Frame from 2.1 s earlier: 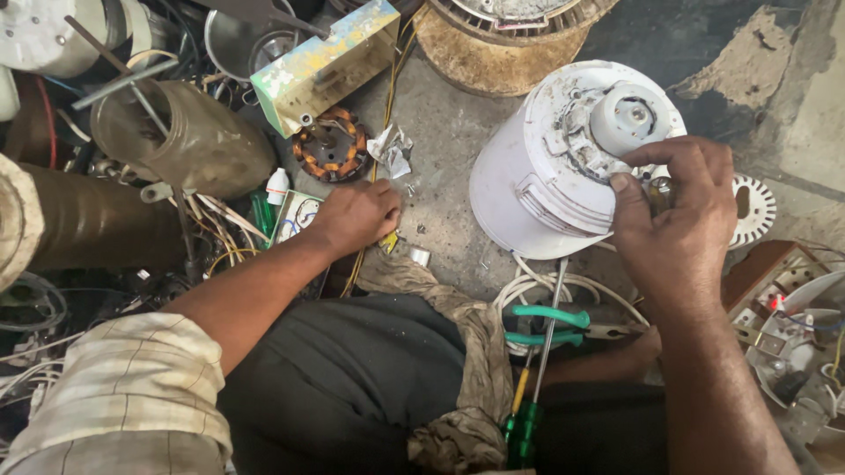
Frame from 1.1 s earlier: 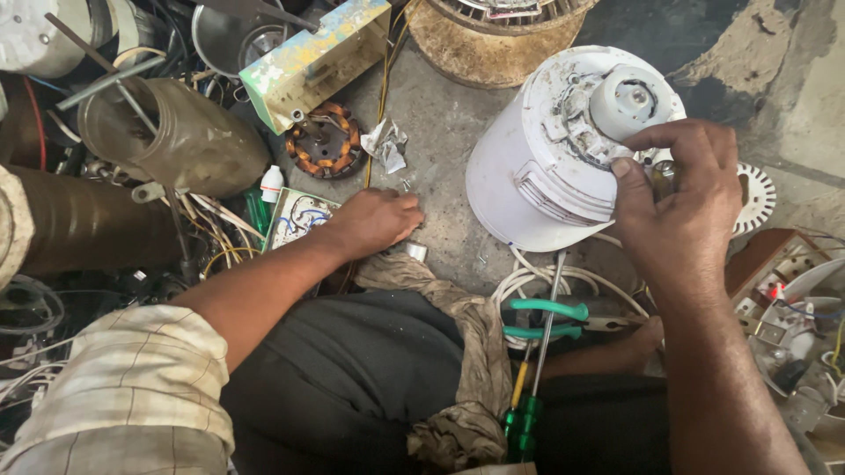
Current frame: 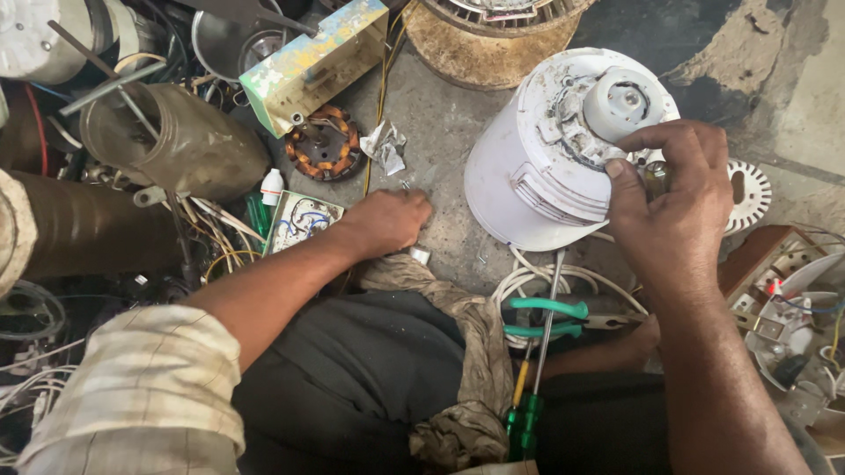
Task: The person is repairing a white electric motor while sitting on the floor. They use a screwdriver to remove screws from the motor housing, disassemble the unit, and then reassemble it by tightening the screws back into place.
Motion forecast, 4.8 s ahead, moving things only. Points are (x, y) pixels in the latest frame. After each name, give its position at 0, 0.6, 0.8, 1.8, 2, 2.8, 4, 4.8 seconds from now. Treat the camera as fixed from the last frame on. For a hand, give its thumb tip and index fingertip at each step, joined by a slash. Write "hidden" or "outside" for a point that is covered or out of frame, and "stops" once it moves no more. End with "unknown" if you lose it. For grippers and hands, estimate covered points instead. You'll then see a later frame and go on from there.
small yellow tester screwdriver: (655, 175) (659, 176) (656, 176) (656, 173) (658, 174) (658, 180) (661, 172) (621, 190)
left hand: (409, 224)/(416, 206) (407, 231)/(401, 229) (407, 233)/(405, 229) (413, 226)/(410, 220) (388, 209)/(381, 192) (445, 269)/(445, 249) (438, 255)/(441, 256) (362, 199)/(369, 194)
right hand: (619, 169)/(632, 153) (622, 170)/(637, 149) (619, 167)/(634, 150) (620, 164)/(631, 151) (622, 165)/(636, 154) (620, 166)/(634, 155) (621, 165)/(635, 152) (589, 177)/(600, 161)

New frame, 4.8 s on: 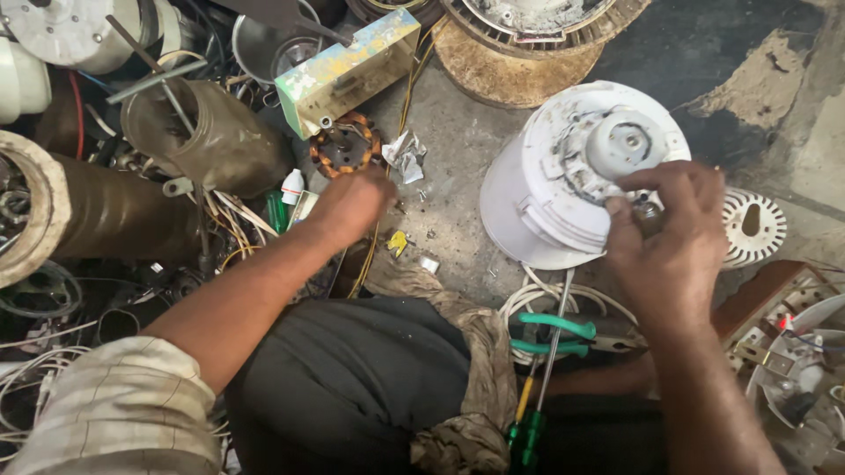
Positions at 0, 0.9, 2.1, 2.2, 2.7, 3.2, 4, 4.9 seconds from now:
white motor housing: (582, 174) (573, 172) (597, 187) stops
small round metal coupler: hidden hidden (327, 108) (339, 112) (395, 135) (379, 149) (287, 126) (254, 128)
small yellow tester screwdriver: (646, 211) (594, 227) hidden hidden hidden hidden hidden hidden
crumpled yellow scrap: (397, 243) (397, 243) (397, 243) (397, 243) hidden hidden (421, 243) (411, 240)
left hand: (382, 200)/(389, 197) (404, 213)/(407, 206) (361, 81)/(351, 69) (339, 61)/(339, 38) (390, 94)/(406, 65) (379, 118)/(453, 45) (273, 91)/(268, 35) (231, 91)/(213, 68)
right hand: (613, 197)/(627, 181) (573, 216)/(581, 197) (508, 292)/(503, 277) (505, 290)/(503, 286) (523, 292)/(523, 285) (489, 273)/(493, 252) (439, 245)/(432, 230) (422, 302)/(423, 262)

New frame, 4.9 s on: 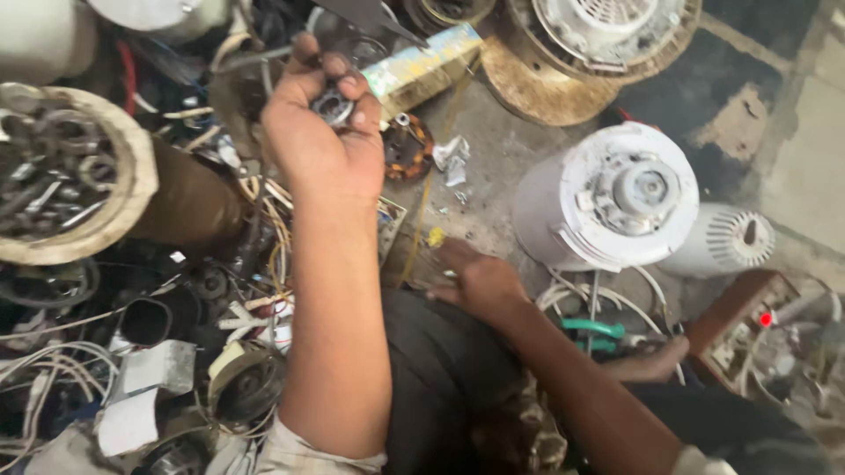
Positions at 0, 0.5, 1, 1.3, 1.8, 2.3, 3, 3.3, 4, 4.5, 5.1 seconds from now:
small round metal coupler: (333, 108) (345, 109) (350, 110) (357, 110) (378, 108) (445, 121) (571, 206) (618, 189) (652, 170) (654, 136) (639, 135)
small yellow tester screwdriver: hidden (446, 293) (480, 280) (504, 271) (550, 253) (571, 251) (608, 248) (652, 234) (690, 203) (684, 199) (670, 147)
crumpled yellow scrap: (436, 237) (436, 237) (458, 237) (473, 237) (500, 237) outside outside stops
left hand: (317, 67)/(305, 40) (336, 71)/(324, 40) (341, 69)/(332, 43) (345, 72)/(337, 46) (370, 70)/(364, 45) (443, 82)/(450, 61) (569, 173)/(583, 151) (558, 160)/(571, 143) (521, 163)/(536, 149) (520, 164)/(536, 149) (510, 151)/(520, 138)
right hand: (437, 296)/(438, 257) (428, 298)/(420, 287) (434, 263)/(426, 238) (438, 246)/(434, 234) (512, 244)/(502, 237) outside (571, 230)/(592, 203) (617, 210)/(632, 186) (660, 186)/(674, 153) (654, 184)/(682, 144) (640, 144)/(655, 121)

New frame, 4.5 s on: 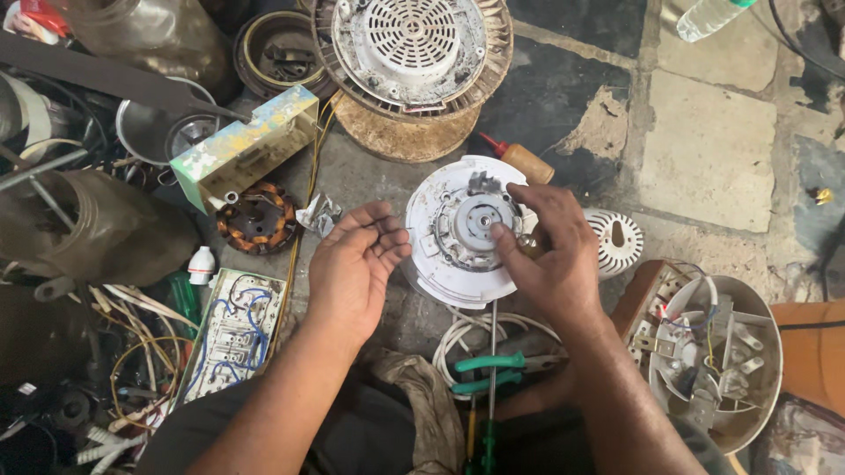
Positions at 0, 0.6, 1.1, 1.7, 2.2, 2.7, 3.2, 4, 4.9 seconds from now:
small round metal coupler: (485, 185) (479, 180) (522, 189) (484, 221) (485, 225) stops
small yellow tester screwdriver: (527, 244) (506, 190) (560, 199) (520, 231) (524, 226) (520, 227) (524, 227) stops
left hand: (372, 230)/(384, 211) (359, 217)/(367, 202) (356, 217)/(366, 199) (357, 223)/(367, 206) (359, 227)/(369, 210) (376, 237)/(387, 232) (388, 241)/(403, 242) (392, 244)/(410, 244) (390, 242)/(409, 239)
right hand: (497, 232)/(511, 189) (478, 192)/(488, 164) (508, 216)/(516, 168) (489, 238)/(482, 194) (498, 235)/(489, 200) (503, 230)/(480, 201) (502, 228)/(501, 209) (505, 230)/(490, 207) (504, 230)/(497, 206)

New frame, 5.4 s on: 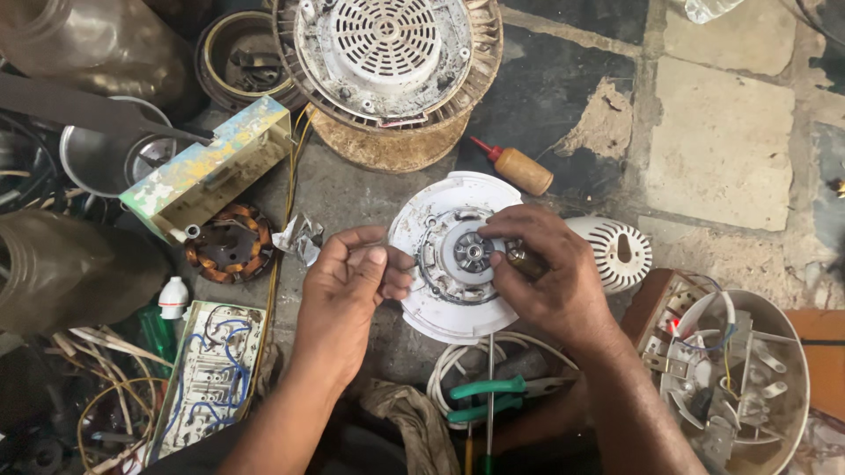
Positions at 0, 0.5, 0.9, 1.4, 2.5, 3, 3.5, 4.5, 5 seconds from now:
small yellow tester screwdriver: (523, 257) (423, 364) (413, 366) (404, 367) stops
green screwdriver with yellow-sleeved shaft: (469, 457) (469, 457) (469, 457) (469, 457) (467, 461) outside (578, 326) (529, 284) (523, 253)
left hand: (378, 251)/(386, 241) (269, 179)/(288, 196) (300, 183)/(303, 194) (323, 191)/(326, 193) (364, 210)/(372, 216) (378, 213)/(387, 228) (375, 233)/(393, 245) (378, 238)/(388, 246) (385, 241)/(391, 244)
right hand: (495, 259)/(485, 234) (423, 386)/(417, 372) (423, 356)/(384, 325) (431, 356)/(424, 346) outside (497, 452)/(525, 401) (592, 292)/(710, 274) (556, 263)/(635, 235) (567, 241)/(608, 206)

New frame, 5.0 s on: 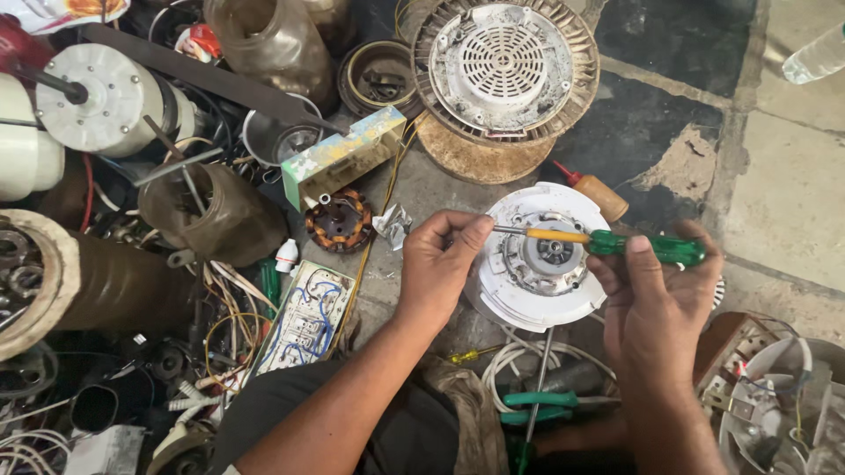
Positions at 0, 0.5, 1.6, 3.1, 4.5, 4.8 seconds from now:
green screwdriver with yellow-sleeved shaft: (601, 241) (607, 240) (652, 229) (583, 240) (712, 290) (721, 292)
left hand: (485, 223)/(487, 230) (445, 207)/(496, 227) (435, 204)/(447, 200) (462, 221)/(486, 214) (521, 248)/(517, 243) (558, 266)/(561, 250)
right hand: (640, 244)/(680, 221) (651, 240)/(687, 219) (701, 233)/(751, 217) (626, 247)/(661, 229) (782, 239)/(797, 212) (785, 238)/(803, 212)

